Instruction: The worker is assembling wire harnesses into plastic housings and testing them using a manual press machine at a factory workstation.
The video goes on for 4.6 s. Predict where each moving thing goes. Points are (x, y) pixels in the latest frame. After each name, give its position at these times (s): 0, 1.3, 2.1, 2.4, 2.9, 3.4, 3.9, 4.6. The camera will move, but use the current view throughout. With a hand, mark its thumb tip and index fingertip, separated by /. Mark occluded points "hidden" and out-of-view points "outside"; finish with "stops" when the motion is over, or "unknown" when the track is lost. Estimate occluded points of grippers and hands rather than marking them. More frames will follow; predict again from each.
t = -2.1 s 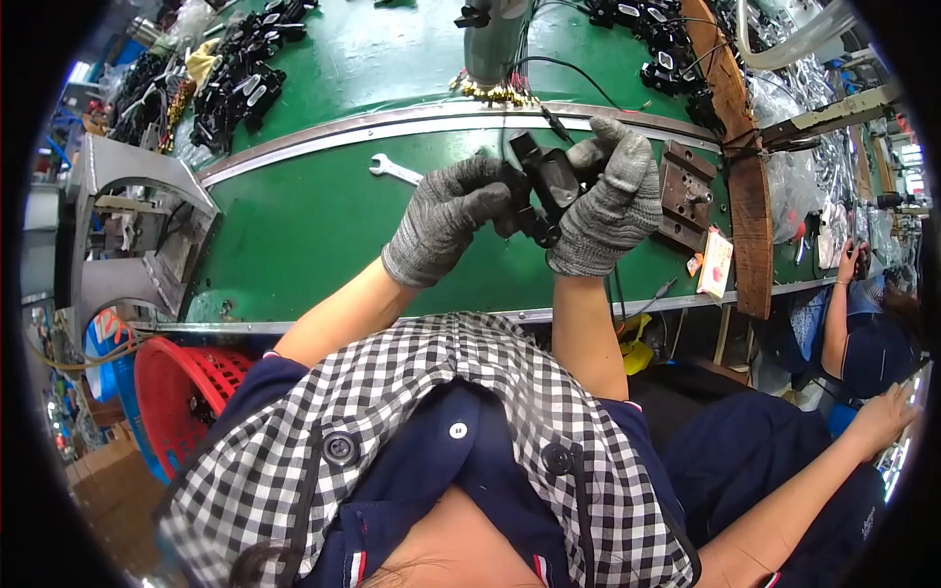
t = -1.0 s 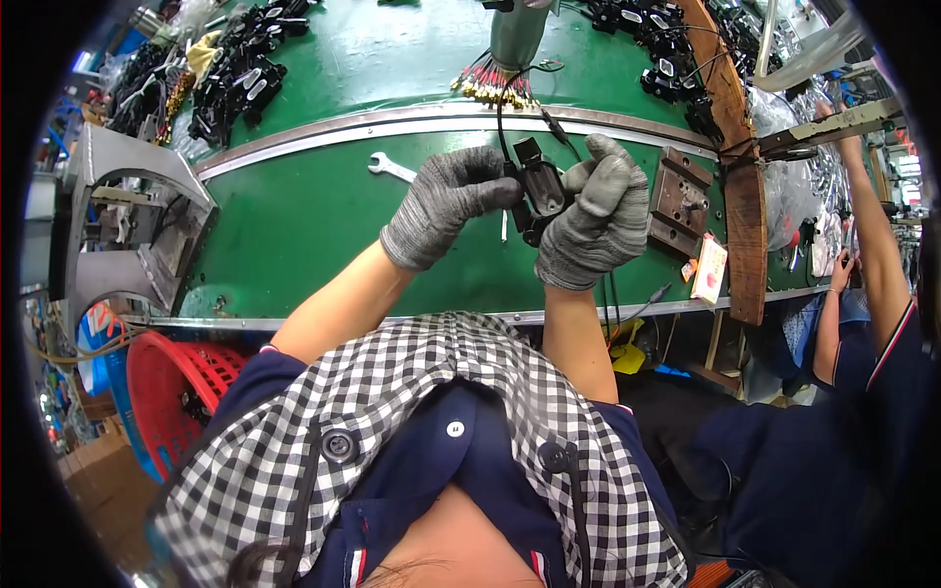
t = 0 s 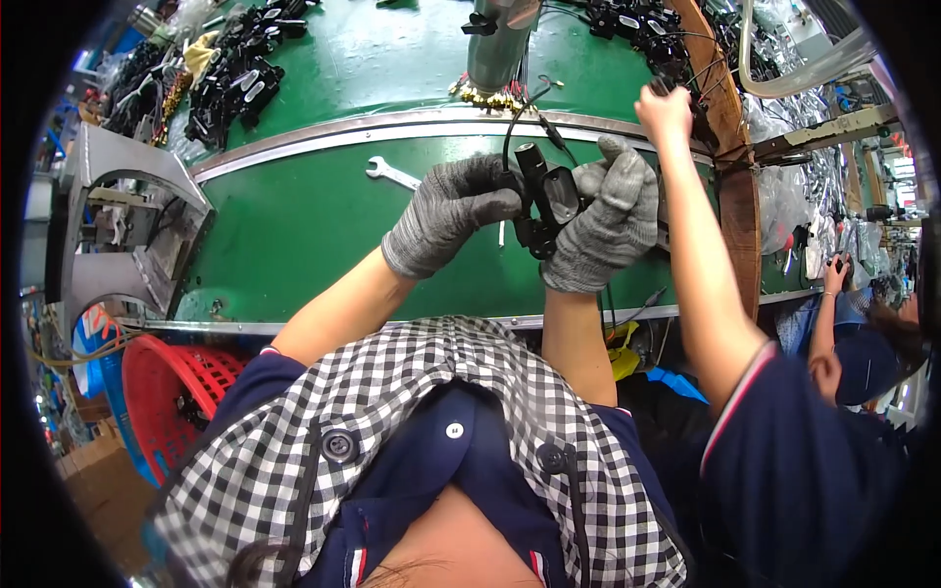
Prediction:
black plastic housing with wire: (545, 198) (519, 196) (526, 191) (517, 193) (515, 201) (517, 203) (513, 204) (490, 186)
left hand: (514, 192)/(524, 189) (494, 197)/(496, 193) (500, 193)/(507, 192) (492, 195)/(506, 193) (482, 200)/(493, 195) (490, 209)/(496, 210) (486, 212)/(499, 211) (485, 211)/(488, 210)
right hand: (635, 159)/(601, 146) (587, 151)/(568, 143) (594, 154)/(579, 144) (591, 153)/(578, 139) (588, 158)/(568, 143) (589, 155)/(574, 146) (575, 159)/(560, 148) (537, 162)/(533, 150)

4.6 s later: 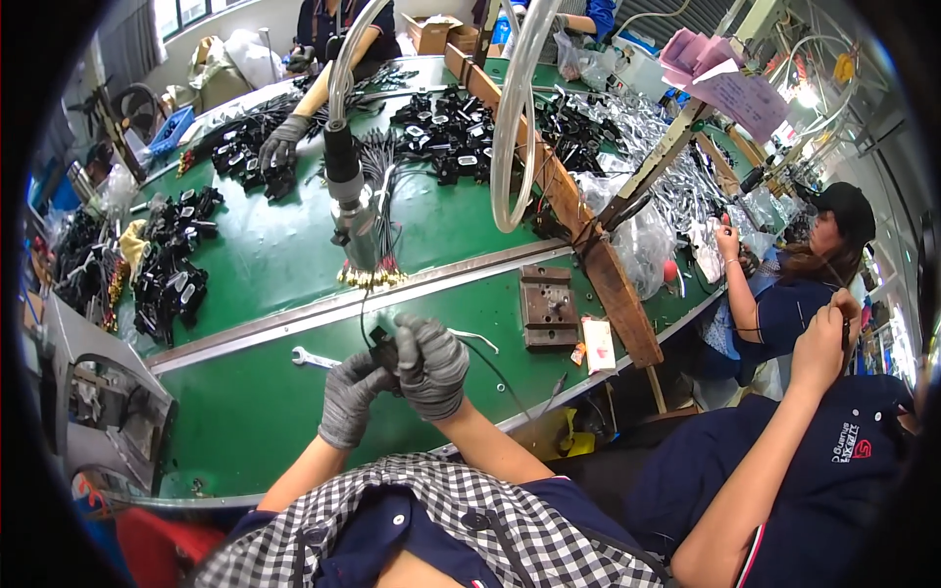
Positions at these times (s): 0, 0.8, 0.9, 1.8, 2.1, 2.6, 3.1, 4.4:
black plastic housing with wire: (385, 353) (391, 360) (396, 359) (390, 367) (374, 362) (376, 358) (384, 383) (414, 380)
left hand: (388, 372)/(393, 370) (370, 374)/(382, 366) (373, 374)/(387, 367) (372, 371)/(383, 379) (374, 377)/(379, 387) (377, 376)/(385, 383) (379, 383)/(385, 389) (195, 495)/(181, 487)
right hand: (410, 327)/(407, 317) (407, 319)/(403, 315) (408, 321)/(405, 313) (404, 322)/(400, 320) (382, 349)/(381, 337) (391, 340)/(390, 331) (386, 348)/(383, 346) (416, 356)/(417, 365)

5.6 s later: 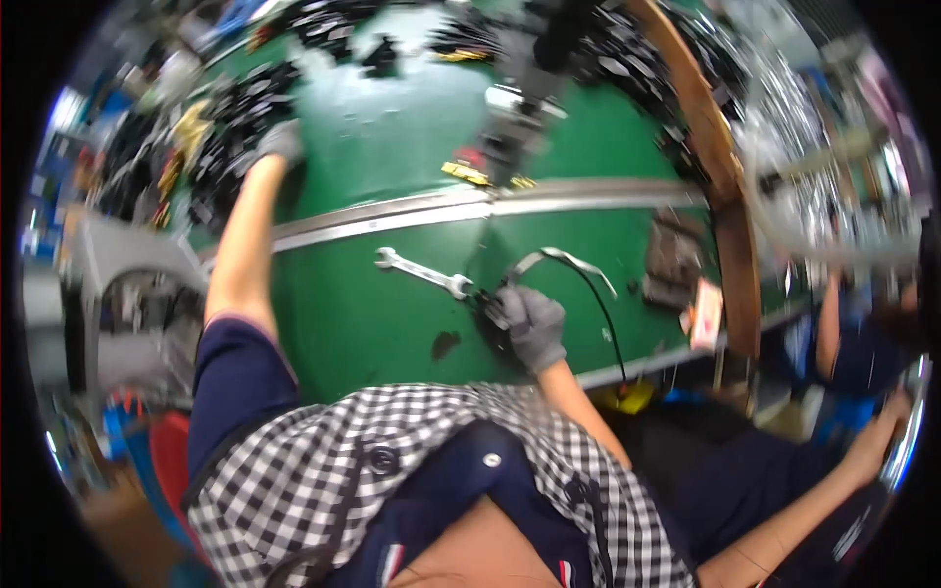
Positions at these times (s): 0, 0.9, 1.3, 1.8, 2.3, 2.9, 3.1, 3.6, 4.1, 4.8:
black plastic housing with wire: (493, 318) (494, 330) (506, 309) (504, 319) (517, 318) (529, 280) (537, 274) (533, 296) (523, 310) (548, 293)
left hand: (311, 137)/(305, 136) (633, 295)/(650, 293) (498, 283)/(521, 279) (388, 70)/(372, 75) (350, 126)/(344, 137) (372, 442)/(375, 441) (359, 431)/(359, 427) (359, 441)/(362, 435) (377, 412)/(369, 412) (534, 284)/(533, 288)
right hand: (507, 302)/(503, 296) (479, 307)/(496, 266) (511, 296)/(514, 298) (516, 297)/(519, 302) (526, 299)/(521, 309) (534, 269)/(529, 261) (530, 268)/(540, 245) (520, 277)/(529, 267) (556, 283)/(539, 275) (579, 286)/(569, 270)

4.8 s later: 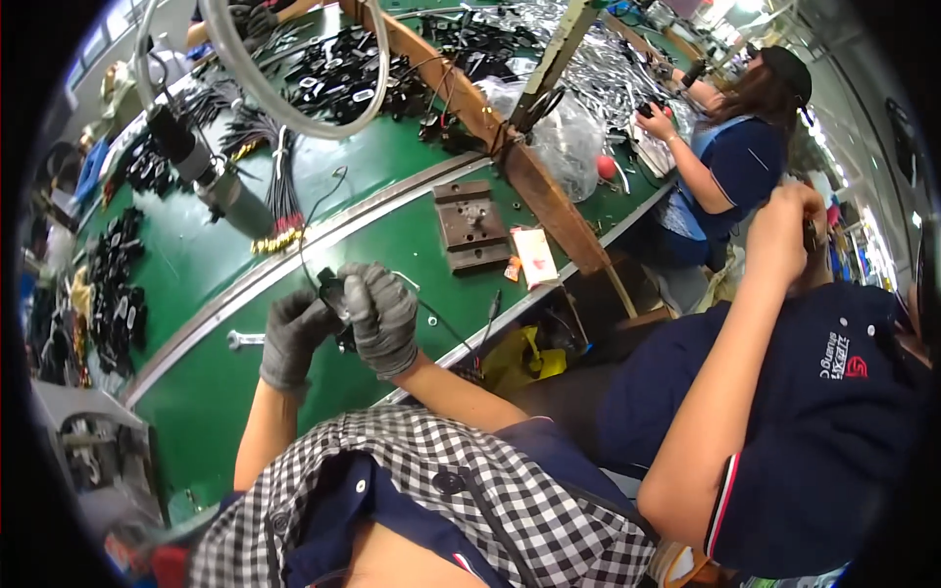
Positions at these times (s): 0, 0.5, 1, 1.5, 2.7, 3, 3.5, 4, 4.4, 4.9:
black plastic housing with wire: (337, 306) (295, 304) (293, 317) (301, 319) (328, 301) (312, 299) (305, 317) (309, 312) (311, 305) (277, 364)
left hand: (328, 304)/(333, 308) (293, 306)/(301, 300) (297, 311)/(302, 313) (304, 321)/(307, 332) (310, 306)/(319, 304) (299, 295)/(308, 301) (296, 313)/(299, 322) (290, 320)/(301, 324) (300, 318)/(302, 313) (273, 363)/(268, 347)
right hand: (343, 286)/(341, 278) (298, 291)/(307, 278) (299, 296)/(306, 284) (299, 302)/(304, 293) (337, 267)/(329, 272) (313, 275)/(310, 267) (312, 292)/(310, 282) (331, 278)/(326, 269) (329, 289)/(326, 277) (286, 366)/(282, 362)

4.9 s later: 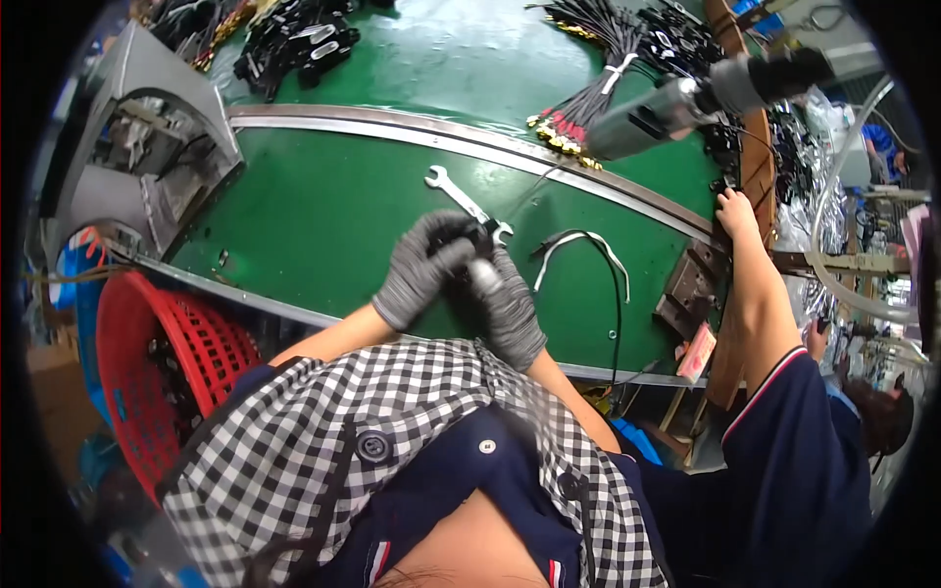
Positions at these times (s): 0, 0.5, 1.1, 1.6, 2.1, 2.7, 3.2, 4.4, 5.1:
black plastic housing with wire: (468, 247) (316, 201) (367, 181) (415, 195) (454, 266) (508, 222) (506, 238) (472, 207) (486, 222)
silver open-ended wrench: (468, 204) (461, 211) (453, 229) (474, 240) (532, 291) (576, 297) (564, 306) (560, 266) (620, 300)
left hand: (469, 245)/(467, 220) (325, 197)/(313, 177) (371, 199)/(359, 149) (435, 218)/(421, 166) (450, 275)/(470, 244) (512, 232)/(516, 188) (513, 259)/(521, 208) (467, 205)/(477, 166) (485, 225)/(488, 182)
right hand: (482, 262)/(469, 247) (479, 223)/(490, 213) (471, 256)/(471, 216) (476, 261)/(482, 228) (519, 272)/(512, 258) (568, 312)/(582, 276) (548, 315)/(562, 277) (548, 266)/(547, 238) (584, 317)/(595, 300)

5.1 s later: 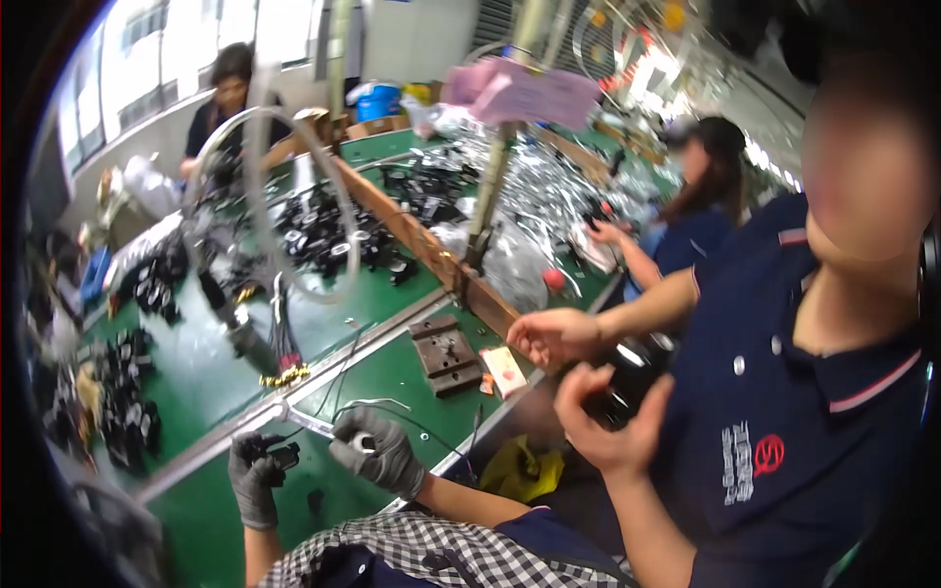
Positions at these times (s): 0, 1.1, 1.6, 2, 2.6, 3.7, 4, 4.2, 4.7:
black plastic housing with wire: (273, 454) (235, 461) (233, 471) (250, 470) (256, 475) (220, 462) (221, 472) (227, 479) (245, 466)
silver open-ended wrench: (324, 429) (270, 463) (266, 472) (284, 475) (242, 430) (260, 442) (258, 469) (272, 483) (261, 445)
left hand: (268, 456)/(260, 434) (241, 463)/(225, 438) (236, 474)/(223, 450) (253, 476)/(242, 457) (253, 473)/(247, 460) (219, 466)/(211, 436) (225, 477)/(213, 446) (236, 484)/(219, 454) (257, 474)/(234, 446)
right hand: (334, 453)/(333, 439) (277, 482)/(282, 482) (265, 491)/(274, 482) (274, 481)/(273, 464) (506, 434)/(441, 467) (255, 456)/(275, 460) (261, 502)/(268, 488) (274, 508)/(280, 506) (241, 442)/(262, 465)

